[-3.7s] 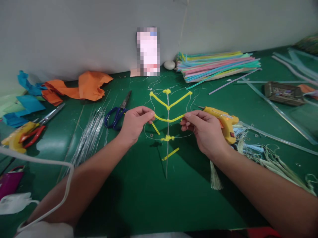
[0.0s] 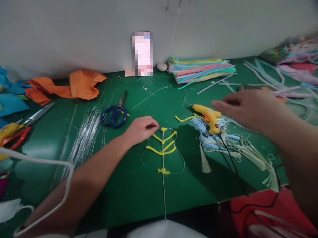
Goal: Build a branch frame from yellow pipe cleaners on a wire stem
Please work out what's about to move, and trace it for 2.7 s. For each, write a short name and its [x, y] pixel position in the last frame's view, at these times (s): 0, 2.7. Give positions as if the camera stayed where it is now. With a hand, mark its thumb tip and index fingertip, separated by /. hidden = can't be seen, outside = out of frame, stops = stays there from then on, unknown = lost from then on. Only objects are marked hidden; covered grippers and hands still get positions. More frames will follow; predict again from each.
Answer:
yellow hot glue gun: [209, 115] [195, 130]

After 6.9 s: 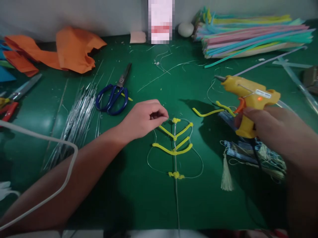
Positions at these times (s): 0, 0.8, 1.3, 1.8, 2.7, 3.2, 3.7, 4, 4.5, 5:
wire branch frame with yellow pipe cleaners: [175, 153] [174, 152] [169, 155] [169, 157] [170, 156] [169, 156] [168, 155] [166, 153] stops
yellow hot glue gun: [252, 97] [237, 102] stops
left hand: [166, 118]/[167, 119] [167, 118]/[167, 119] [166, 117]/[167, 118] [166, 118]/[167, 119] [166, 118]/[167, 121] [166, 120]/[168, 121] [167, 119]/[168, 121] [167, 118]/[168, 120] [168, 117]/[170, 118] [166, 113]/[171, 112]
right hand: [242, 109]/[237, 124] [181, 121]/[178, 117] [181, 122]/[179, 121] [180, 122]/[178, 122] [178, 122]/[178, 123] [178, 122]/[178, 124] [179, 121]/[178, 124] [178, 120]/[177, 123] [178, 120]/[176, 120] [179, 120]/[176, 120]

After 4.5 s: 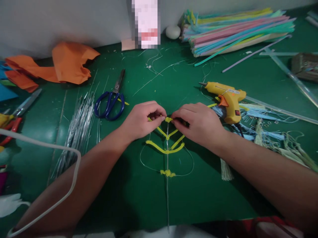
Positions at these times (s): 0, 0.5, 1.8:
wire branch frame with yellow pipe cleaners: [167, 152] [166, 151] [161, 144]
left hand: [164, 118]/[166, 118] [162, 113]/[167, 112] [145, 103]/[152, 99]
right hand: [174, 119]/[173, 120] [175, 119]/[172, 119] [225, 84]/[222, 77]

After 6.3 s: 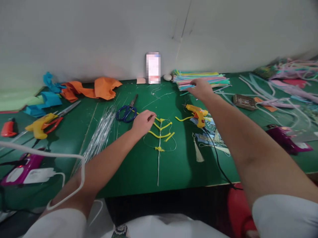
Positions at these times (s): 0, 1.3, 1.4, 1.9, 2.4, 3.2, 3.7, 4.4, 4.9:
long yellow pipe cleaner: hidden [173, 55] [163, 55] [178, 72] [162, 101] [161, 113] [160, 112] [160, 113] [157, 114]
left hand: [155, 117]/[157, 118] [155, 112]/[158, 110] [154, 112]/[157, 109] [154, 113]/[149, 98] [165, 108]/[167, 111] [163, 116]/[166, 122] [159, 116]/[163, 119] [155, 118]/[158, 117] [151, 117]/[154, 114]
right hand: [189, 89]/[191, 84] [173, 57]/[173, 56] [164, 58]/[164, 56] [204, 45]/[203, 49] [191, 80]/[188, 84] [183, 96]/[183, 92] [183, 105]/[183, 95] [191, 100]/[189, 99] [183, 107]/[184, 107]

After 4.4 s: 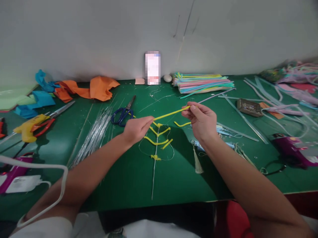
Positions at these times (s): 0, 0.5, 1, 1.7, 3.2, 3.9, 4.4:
yellow hot glue gun: hidden hidden hidden [198, 118] [205, 111] stops
long yellow pipe cleaner: [157, 118] [153, 119] [153, 119] [153, 111] [160, 115] [163, 118] [163, 117]
left hand: [152, 123]/[155, 121] [147, 122]/[150, 119] [147, 122]/[149, 119] [145, 116]/[148, 114] [146, 115]/[155, 111] [154, 121]/[158, 118] [153, 117]/[156, 117]
right hand: [190, 106]/[189, 104] [182, 112]/[183, 112] [187, 114]/[187, 115] [195, 126]/[204, 131] [170, 122]/[169, 120] [168, 123]/[169, 120] [172, 123]/[171, 122]

